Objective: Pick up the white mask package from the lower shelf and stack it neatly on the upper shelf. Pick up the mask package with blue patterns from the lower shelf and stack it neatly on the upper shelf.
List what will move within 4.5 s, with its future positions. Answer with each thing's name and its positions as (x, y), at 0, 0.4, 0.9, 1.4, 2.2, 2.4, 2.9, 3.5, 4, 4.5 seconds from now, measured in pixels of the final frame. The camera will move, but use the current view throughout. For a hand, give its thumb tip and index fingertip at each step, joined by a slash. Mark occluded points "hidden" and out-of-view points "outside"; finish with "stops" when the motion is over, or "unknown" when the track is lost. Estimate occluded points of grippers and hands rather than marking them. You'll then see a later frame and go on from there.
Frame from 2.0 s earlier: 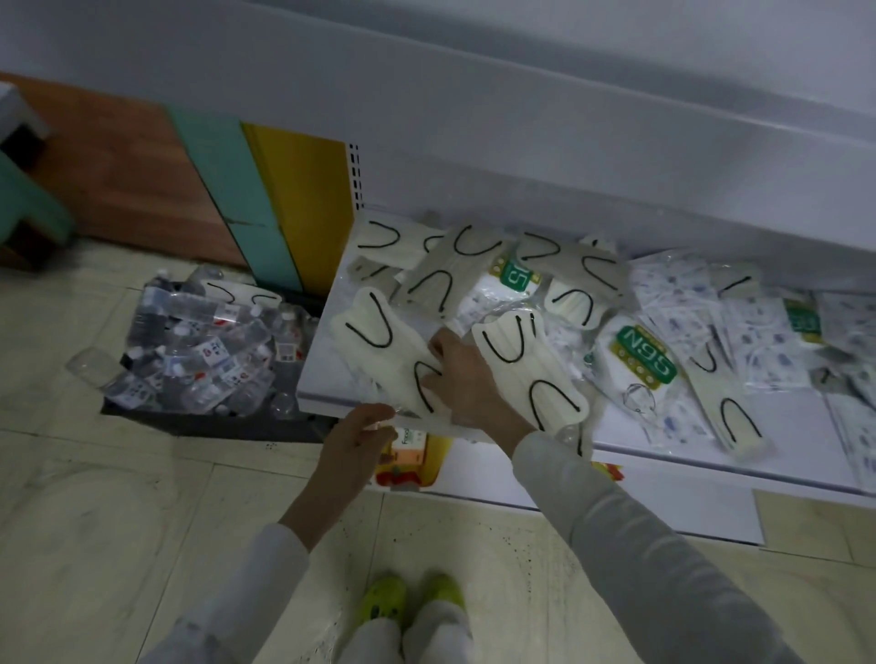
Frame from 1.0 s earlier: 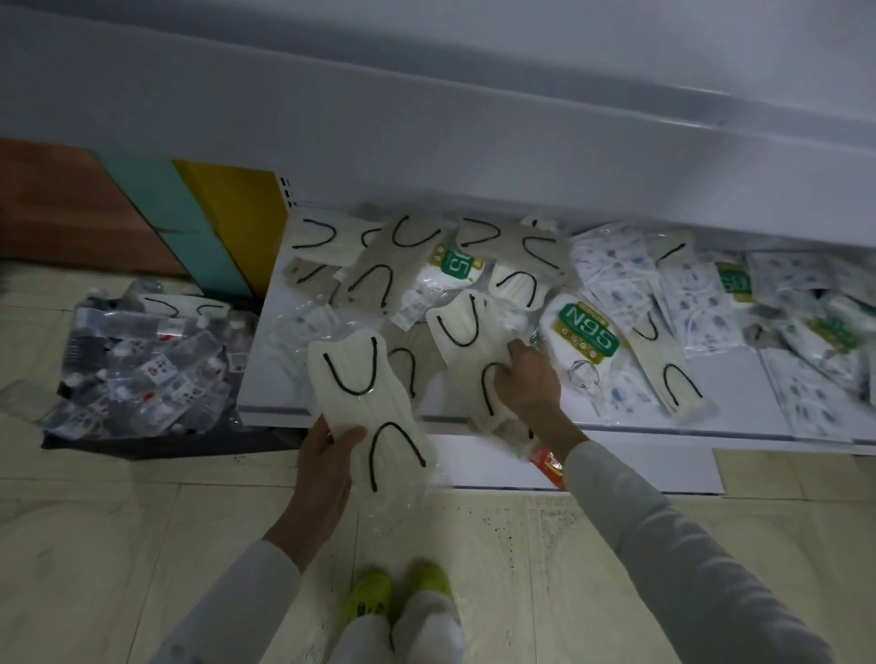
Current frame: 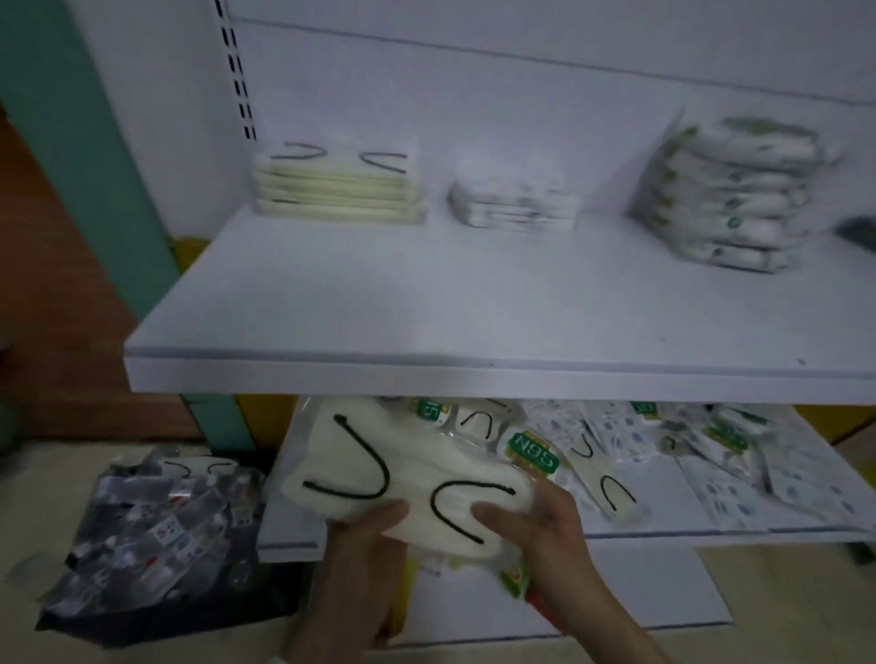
white mask package with black loops: (407, 486) (423, 264) (413, 256) (374, 133) (334, 145) stops
left hand: (429, 518)/(402, 447) (323, 279)/(308, 207) (322, 256)/(326, 226) (260, 125)/(257, 95) (251, 112)/(252, 120) (251, 124)/(243, 110) (311, 209)/(312, 190) (276, 520)/(284, 521) (291, 562)/(300, 556) (319, 532)/(322, 530)
right hand: (467, 515)/(470, 484) (507, 272)/(506, 206) (493, 276)/(501, 234) (481, 161)/(489, 135) (412, 156)/(415, 161) (432, 151)/(443, 139) (430, 201)/(432, 163) (388, 495)/(365, 495) (349, 504)/(365, 485) (346, 506)/(353, 487)

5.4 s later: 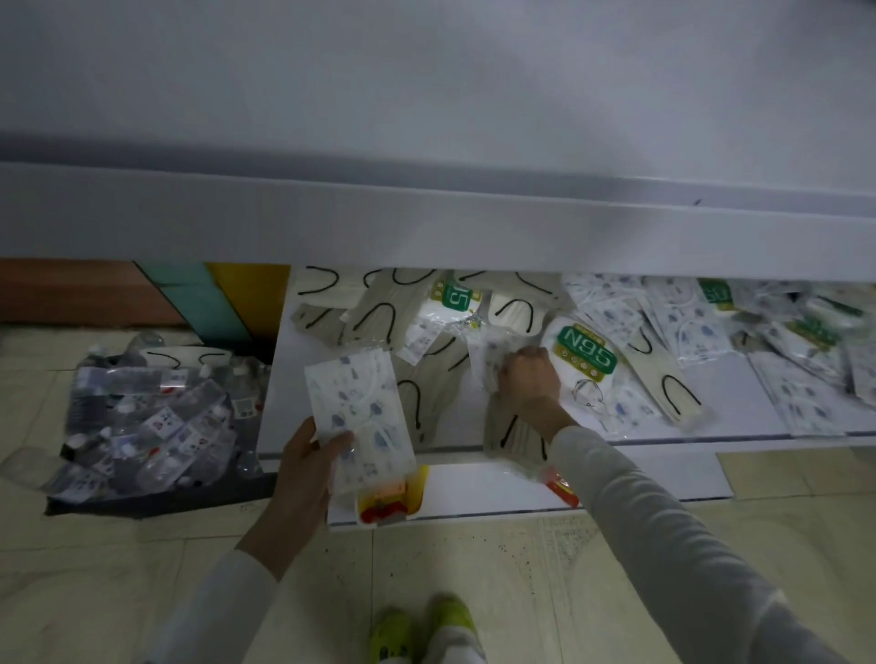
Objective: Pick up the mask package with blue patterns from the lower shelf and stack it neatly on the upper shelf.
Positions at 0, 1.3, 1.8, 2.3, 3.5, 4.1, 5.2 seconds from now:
blue-patterned mask package: (494, 356) (454, 394) (416, 366) hidden outside outside hidden
left hand: (352, 436)/(350, 413) (363, 421)/(371, 416) (421, 391)/(408, 356) unknown
right hand: (505, 374)/(509, 364) (457, 420)/(461, 391) (460, 409)/(506, 351) unknown

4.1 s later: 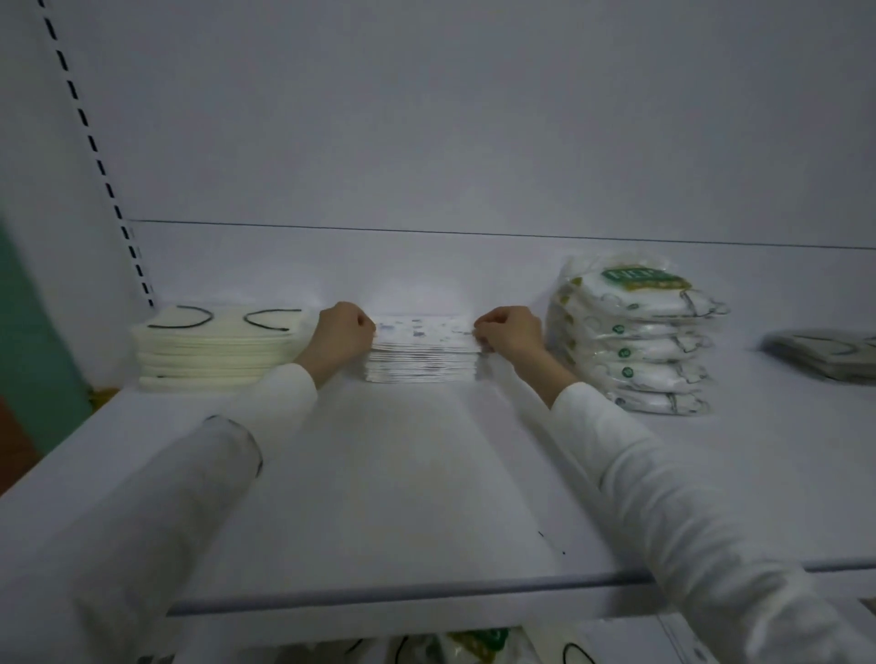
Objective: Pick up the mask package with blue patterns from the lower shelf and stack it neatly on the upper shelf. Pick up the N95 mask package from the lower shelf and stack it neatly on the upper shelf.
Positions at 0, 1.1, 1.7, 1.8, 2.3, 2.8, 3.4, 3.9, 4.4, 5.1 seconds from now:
N95 mask package: (470, 634) (470, 634) (470, 634) (470, 634) (469, 626) (444, 658) outside outside outside hidden
N95 mask package: (357, 570) (357, 570) (357, 570) (357, 570) (357, 570) (357, 570) (357, 570) (362, 574) (399, 621) outside
left hand: (363, 323)/(369, 339) (288, 655)/(318, 612) outside outside outside outside outside outside outside outside
right hand: (480, 334)/(472, 332) (458, 535)/(436, 491) outside outside (477, 645)/(495, 653) outside/(465, 655) (373, 615)/(369, 628) (387, 569)/(383, 568) (438, 613)/(443, 622) (404, 654)/(435, 603)

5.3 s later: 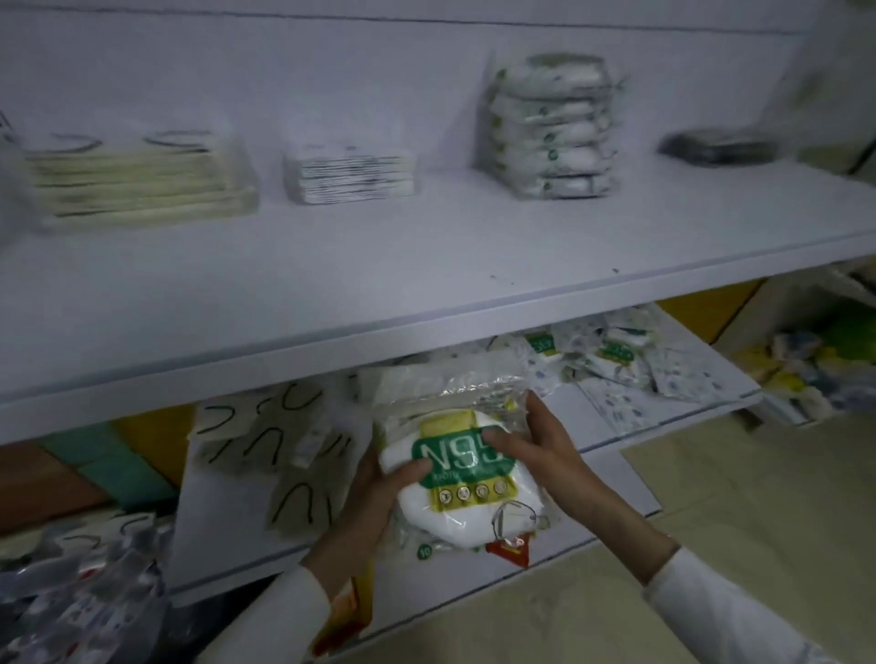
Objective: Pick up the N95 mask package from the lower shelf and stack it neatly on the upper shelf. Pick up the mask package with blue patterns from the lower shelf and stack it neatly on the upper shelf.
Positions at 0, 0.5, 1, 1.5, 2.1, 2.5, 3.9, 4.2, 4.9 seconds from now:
N95 mask package: hidden hidden hidden hidden (656, 184) (650, 180) (639, 176) stops
N95 mask package: (460, 468) (746, 420) (853, 236) (716, 140) (644, 144) (636, 145) stops
left hand: (437, 473)/(431, 435) (741, 420)/(711, 375) outside/(797, 201) (723, 110)/(711, 132) (665, 191)/(633, 138) (636, 178)/(636, 128) (742, 396)/(726, 378) (699, 444)/(678, 437) (711, 450)/(715, 433)
right hand: (476, 434)/(486, 392) (798, 389)/(799, 352) outside (753, 126)/(747, 126) (671, 130)/(662, 149) (657, 126)/(656, 132) (861, 334)/(835, 334) (767, 376)/(753, 378) (686, 376)/(685, 378)

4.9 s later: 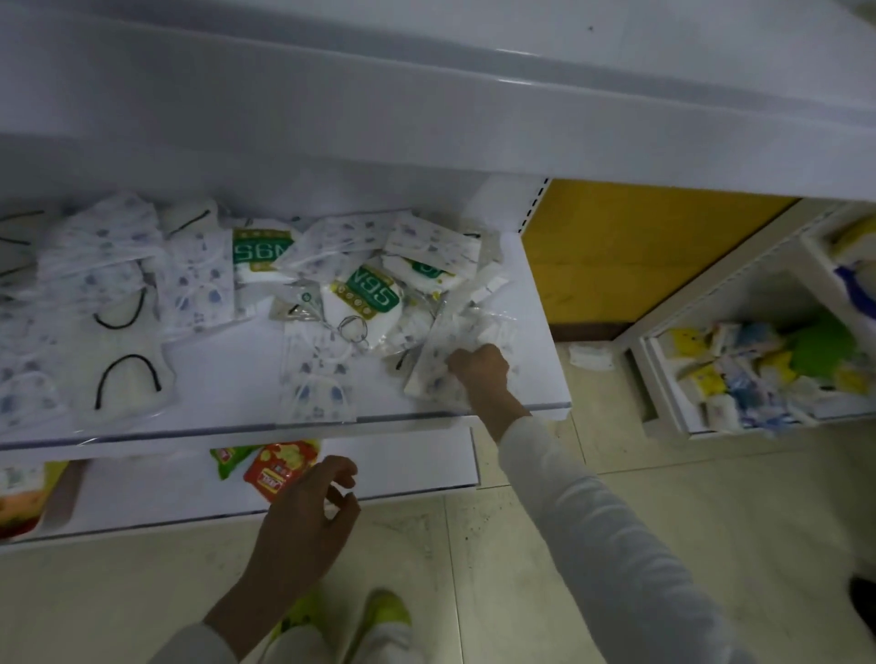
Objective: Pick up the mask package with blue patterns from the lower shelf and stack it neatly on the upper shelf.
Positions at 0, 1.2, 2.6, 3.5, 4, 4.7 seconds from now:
blue-patterned mask package: (456, 356) (359, 443) hidden hidden hidden hidden
blue-patterned mask package: hidden (506, 361) (163, 445) hidden hidden hidden
blue-patterned mask package: (319, 372) (319, 372) (303, 385) (210, 367) hidden outside
left hand: (352, 493)/(360, 472) (344, 456)/(351, 431) (161, 450)/(155, 429) (251, 388)/(220, 322) unknown
right hand: (455, 356)/(467, 357) (520, 375)/(520, 377) (317, 388)/(336, 384) (299, 386)/(295, 243) unknown

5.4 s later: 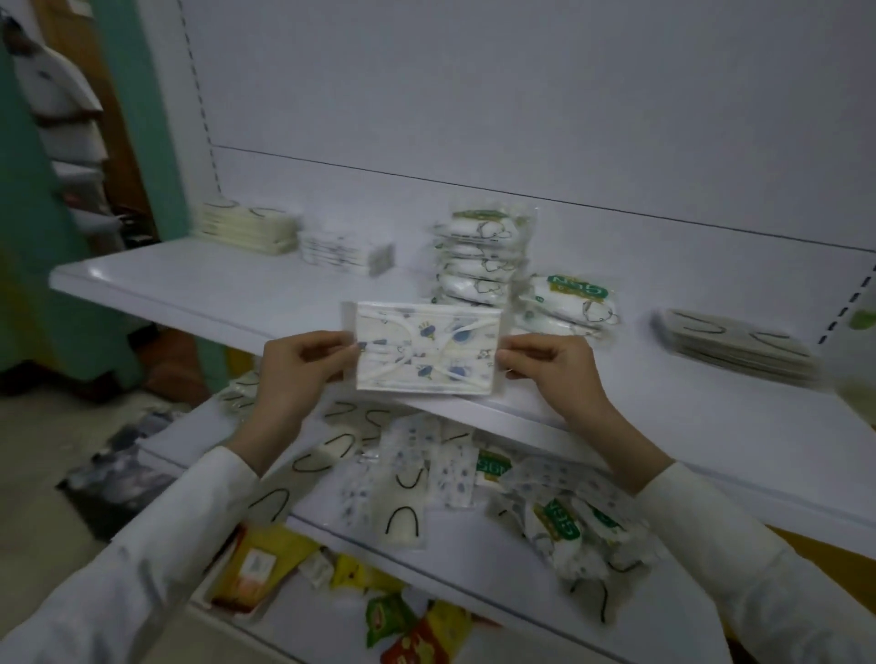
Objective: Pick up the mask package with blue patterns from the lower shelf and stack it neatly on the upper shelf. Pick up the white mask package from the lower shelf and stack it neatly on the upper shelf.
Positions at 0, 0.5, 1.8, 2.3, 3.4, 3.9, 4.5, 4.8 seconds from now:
blue-patterned mask package: (426, 349) (247, 320) (348, 233) (348, 233) (348, 233) hidden hidden hidden
greyish mask package with black loops: (301, 479) (301, 479) (301, 479) (301, 479) (301, 479) (301, 479) (283, 487) (219, 455)
left hand: (358, 348)/(350, 334) (176, 313)/(178, 300) (309, 221)/(306, 226) (306, 208)/(315, 205) (174, 401)/(184, 399) (183, 485)/(184, 484) (210, 477)/(216, 474) (198, 456)/(202, 452)
right hand: (500, 356)/(497, 340) (308, 326)/(302, 316) (382, 238)/(378, 236) (368, 220)/(374, 214) (252, 428)/(258, 431) (294, 492)/(293, 501) (277, 477)/(292, 481) (209, 441)/(224, 447)

